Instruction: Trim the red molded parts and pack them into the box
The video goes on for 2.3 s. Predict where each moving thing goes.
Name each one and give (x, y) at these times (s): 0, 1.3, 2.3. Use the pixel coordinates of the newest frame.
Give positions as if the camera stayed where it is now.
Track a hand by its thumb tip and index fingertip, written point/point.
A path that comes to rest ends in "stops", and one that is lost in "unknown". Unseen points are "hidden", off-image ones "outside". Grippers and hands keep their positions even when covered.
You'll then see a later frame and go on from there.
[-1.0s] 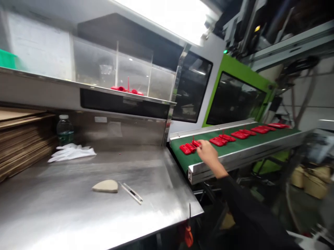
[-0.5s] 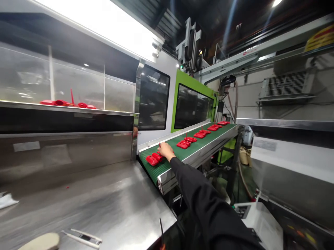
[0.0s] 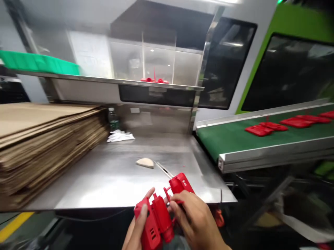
red molded part pair on sprue: (165, 208) (178, 191) (177, 220)
left hand: (150, 208)/(146, 192) (149, 187)/(169, 179) (136, 209)/(156, 194)
right hand: (178, 207)/(172, 203) (196, 182)/(194, 185) (212, 205)/(197, 196)

